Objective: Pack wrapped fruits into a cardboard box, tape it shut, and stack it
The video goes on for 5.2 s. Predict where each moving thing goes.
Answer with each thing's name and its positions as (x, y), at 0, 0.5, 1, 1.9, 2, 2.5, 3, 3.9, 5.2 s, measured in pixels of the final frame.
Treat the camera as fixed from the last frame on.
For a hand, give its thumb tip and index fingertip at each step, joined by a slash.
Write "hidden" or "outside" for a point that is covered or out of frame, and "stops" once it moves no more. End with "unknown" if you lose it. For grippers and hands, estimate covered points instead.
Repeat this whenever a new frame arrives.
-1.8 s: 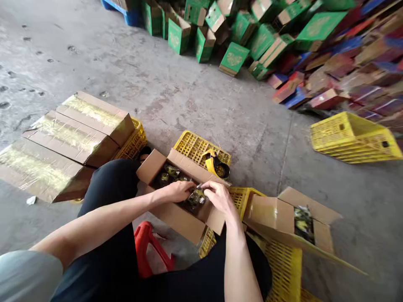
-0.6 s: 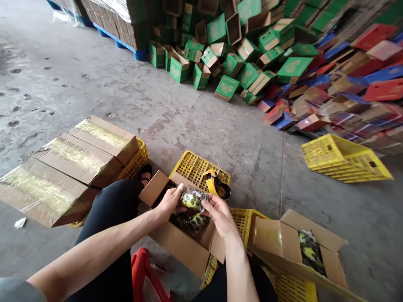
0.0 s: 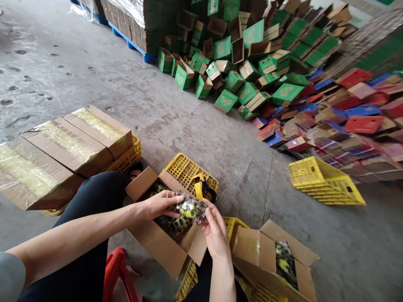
left hand: (185, 198)/(186, 204) (184, 193)/(184, 200) (183, 191)/(184, 196) (182, 191)/(185, 196) (184, 193)/(186, 199) (180, 181)/(189, 200) (185, 206)/(190, 199) (186, 215)/(192, 198) (183, 201)/(183, 195)
right hand: (206, 207)/(204, 201) (199, 211)/(196, 209) (203, 210)/(204, 204) (206, 214)/(202, 215) (209, 212)/(206, 212) (205, 212)/(203, 209) (212, 209)/(207, 194) (193, 212)/(197, 196) (192, 215)/(198, 197)

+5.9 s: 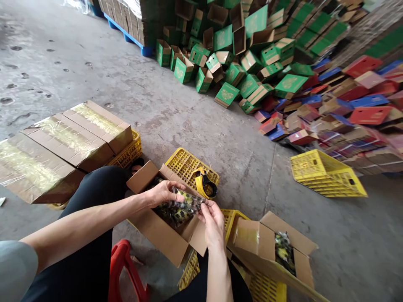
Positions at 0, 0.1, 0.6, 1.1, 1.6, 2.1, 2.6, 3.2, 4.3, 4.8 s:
yellow-green fruit in dotted plastic wrap: (188, 203) (189, 203) (188, 205) (177, 203) (170, 193) hidden hidden hidden hidden hidden
yellow-green fruit in dotted plastic wrap: hidden hidden hidden hidden hidden (185, 208) (184, 200) (189, 200) (182, 200) (185, 201)
left hand: (185, 199)/(185, 189) (185, 200)/(185, 190) (184, 205)/(187, 195) (183, 192)/(179, 201) (169, 193)/(165, 187) (177, 190)/(178, 190) (183, 202)/(184, 191) (183, 200)/(188, 192) (180, 206)/(186, 190) (182, 205)/(183, 194)
right hand: (202, 201)/(202, 201) (203, 201)/(203, 200) (198, 202)/(194, 202) (194, 207)/(189, 202) (186, 218)/(180, 207) (183, 214)/(186, 204) (195, 205)/(194, 197) (200, 204)/(202, 205) (194, 202)/(193, 193) (195, 205)/(198, 203)

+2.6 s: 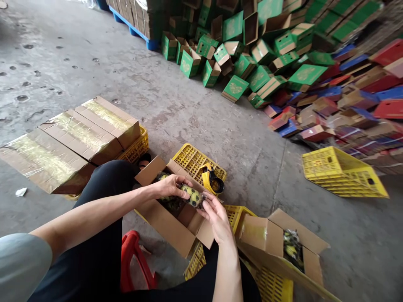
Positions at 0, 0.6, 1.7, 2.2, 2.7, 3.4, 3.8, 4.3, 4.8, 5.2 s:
yellow-green fruit in dotted plastic wrap: (192, 195) (197, 196) (190, 195) (193, 197) (193, 198) (193, 196) (188, 214) (188, 216) stops
left hand: (191, 198)/(192, 187) (191, 196)/(196, 188) (189, 201)/(194, 185) (191, 201)/(191, 189) (190, 207)/(196, 190) (188, 196)/(188, 187) (180, 197)/(185, 195) (170, 201)/(171, 204) (186, 190)/(185, 190) (189, 190)/(188, 188)
right hand: (203, 200)/(202, 193) (208, 200)/(209, 201) (202, 197)/(201, 189) (203, 200)/(206, 199) (203, 199)/(198, 195) (202, 200)/(205, 188) (198, 202)/(193, 202) (193, 208)/(189, 209) (197, 196)/(195, 194) (196, 197)/(197, 193)

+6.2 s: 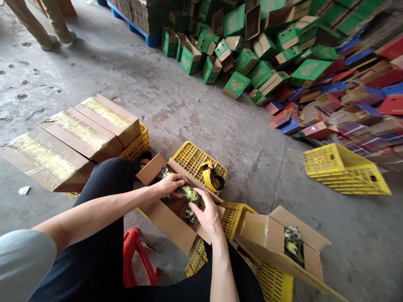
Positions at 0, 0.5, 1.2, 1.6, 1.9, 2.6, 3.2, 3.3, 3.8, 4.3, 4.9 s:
yellow-green fruit in dotted plastic wrap: (190, 194) (192, 199) (193, 204) (186, 203) hidden hidden hidden hidden hidden hidden hidden
left hand: (190, 181)/(188, 182) (194, 186)/(190, 194) (179, 190)/(187, 192) (179, 203)/(185, 195) (182, 197)/(186, 196) (193, 200)/(192, 195) (189, 199)/(184, 195) (190, 194)/(182, 193) (191, 191)/(182, 192) (192, 185)/(187, 191) (190, 188)/(176, 191)
right hand: (192, 202)/(194, 188) (201, 195)/(195, 197) (193, 206)/(194, 196) (186, 207)/(186, 202) (188, 203)/(187, 201) (199, 196)/(196, 198) (201, 199)/(199, 199) (201, 199)/(199, 196) (196, 200)/(195, 197) (196, 200)/(194, 196) (192, 200)/(192, 190)

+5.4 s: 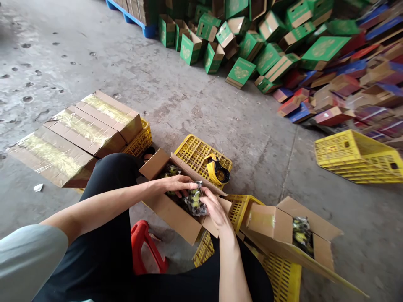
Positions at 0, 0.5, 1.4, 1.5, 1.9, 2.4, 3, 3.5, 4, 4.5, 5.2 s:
yellow-green fruit in dotted plastic wrap: hidden hidden hidden hidden (183, 193) (194, 193) (193, 195) (195, 192) (195, 192) (191, 192) (194, 197)
left hand: (199, 187)/(196, 188) (195, 186)/(185, 188) (180, 190)/(180, 192) (180, 188)/(179, 192) (186, 181)/(186, 183) unknown
right hand: (200, 197)/(195, 187) (196, 193)/(191, 189) (204, 194)/(197, 190) (204, 194)/(197, 189) (202, 192)/(197, 183) (201, 187)/(200, 190) (198, 189)/(199, 192) (203, 186)/(204, 189) (201, 186)/(201, 190) (198, 186)/(196, 186) (200, 190)/(196, 186)

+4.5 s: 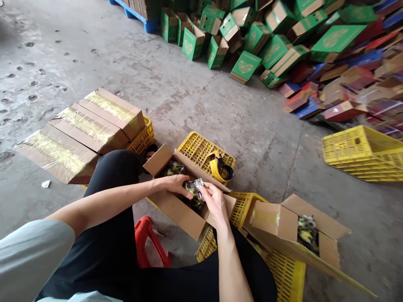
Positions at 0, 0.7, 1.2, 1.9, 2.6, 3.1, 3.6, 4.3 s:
yellow-green fruit in dotted plastic wrap: hidden hidden (182, 185) (190, 183) (190, 191) (191, 192) (194, 193) (196, 191)
left hand: (193, 198)/(191, 186) (181, 189)/(177, 187) (180, 176)/(184, 170) (190, 169)/(193, 170) (196, 181)/(187, 183) (198, 184)/(191, 187) (199, 186)/(200, 194) (188, 175)/(193, 172)
right hand: (201, 184)/(200, 183) (204, 187)/(200, 183) (193, 200)/(185, 189) (190, 192)/(191, 180) (199, 188)/(198, 187) (204, 185)/(200, 183) (207, 183)/(202, 185) (203, 186)/(203, 188)

